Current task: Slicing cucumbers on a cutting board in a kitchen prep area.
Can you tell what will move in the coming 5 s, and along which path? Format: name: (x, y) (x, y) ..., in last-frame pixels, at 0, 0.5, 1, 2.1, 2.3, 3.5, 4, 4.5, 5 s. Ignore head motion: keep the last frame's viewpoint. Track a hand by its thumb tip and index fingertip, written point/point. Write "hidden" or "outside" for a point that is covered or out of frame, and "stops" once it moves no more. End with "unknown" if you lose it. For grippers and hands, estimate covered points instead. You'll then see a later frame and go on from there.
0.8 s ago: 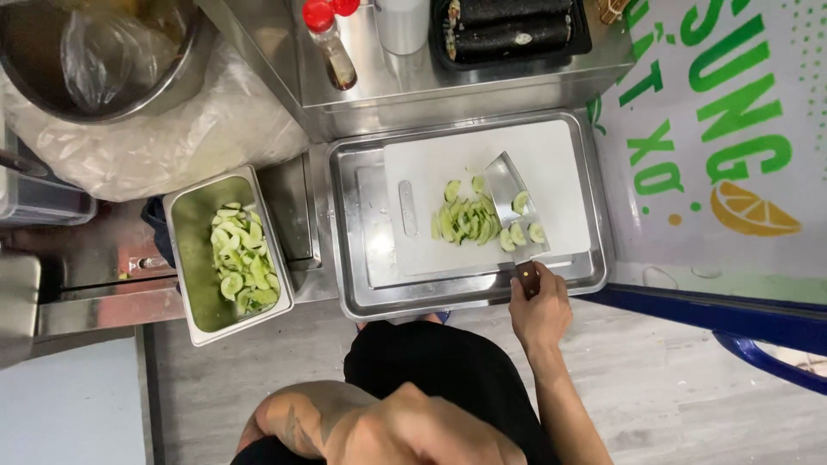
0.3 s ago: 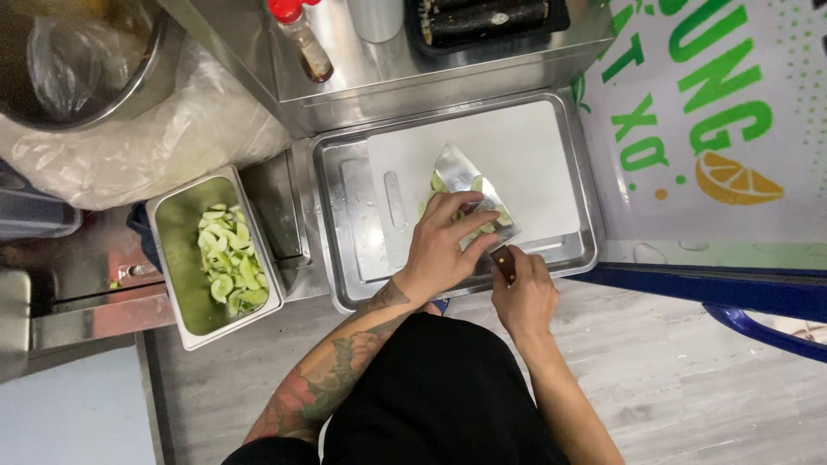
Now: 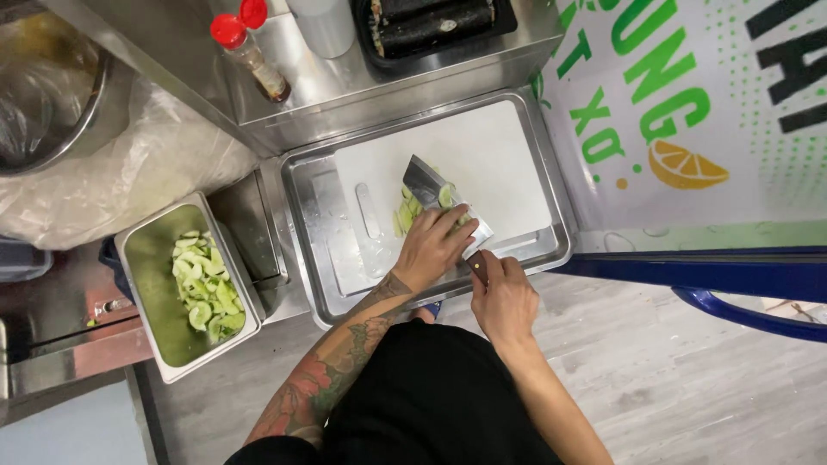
cleaver with wooden handle: (450, 213) (482, 223) (458, 257) (432, 254) (429, 258) (227, 315) (233, 311) (475, 200) (392, 229)
large bunch of cucumber slices: (416, 209) (420, 206) (424, 202) (387, 208) (378, 215) (127, 327) hidden hidden hidden
small bunch of cucumber slices: hidden hidden hidden hidden hidden (369, 245) (369, 245) (364, 224) (375, 213)
left hand: (466, 240)/(474, 222) (408, 216)/(400, 201) (403, 242)/(419, 212) (426, 224)/(417, 205) (423, 227)/(417, 208) (172, 306)/(161, 294) (166, 285)/(152, 274) (374, 251)/(336, 206) (398, 238)/(357, 192)
right hand: (474, 276)/(484, 252) (496, 282)/(509, 260) (487, 308)/(493, 279) (446, 289)/(440, 303) (444, 293)/(436, 309) (259, 356)/(260, 352) (287, 349)/(285, 338) (488, 246)/(490, 243) (428, 259)/(429, 251)

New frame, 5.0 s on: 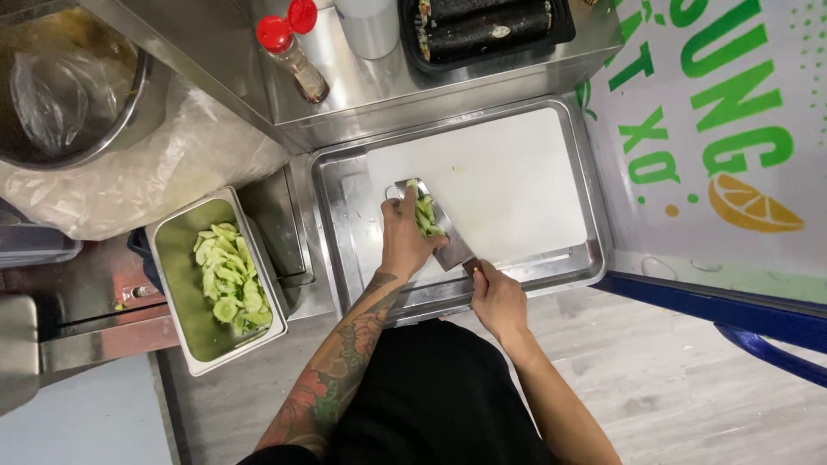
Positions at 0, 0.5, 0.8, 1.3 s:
cleaver with wooden handle: (441, 232) (421, 240) (293, 315) (282, 337)
small bunch of cucumber slices: (424, 213) (401, 220) (251, 295) hidden
left hand: (446, 244)/(407, 189) (422, 251)/(384, 197) (293, 309)/(237, 272) (226, 348)/(204, 330)
right hand: (478, 271)/(478, 261) (457, 291)/(455, 279) (348, 363)/(344, 336) (346, 388)/(343, 357)

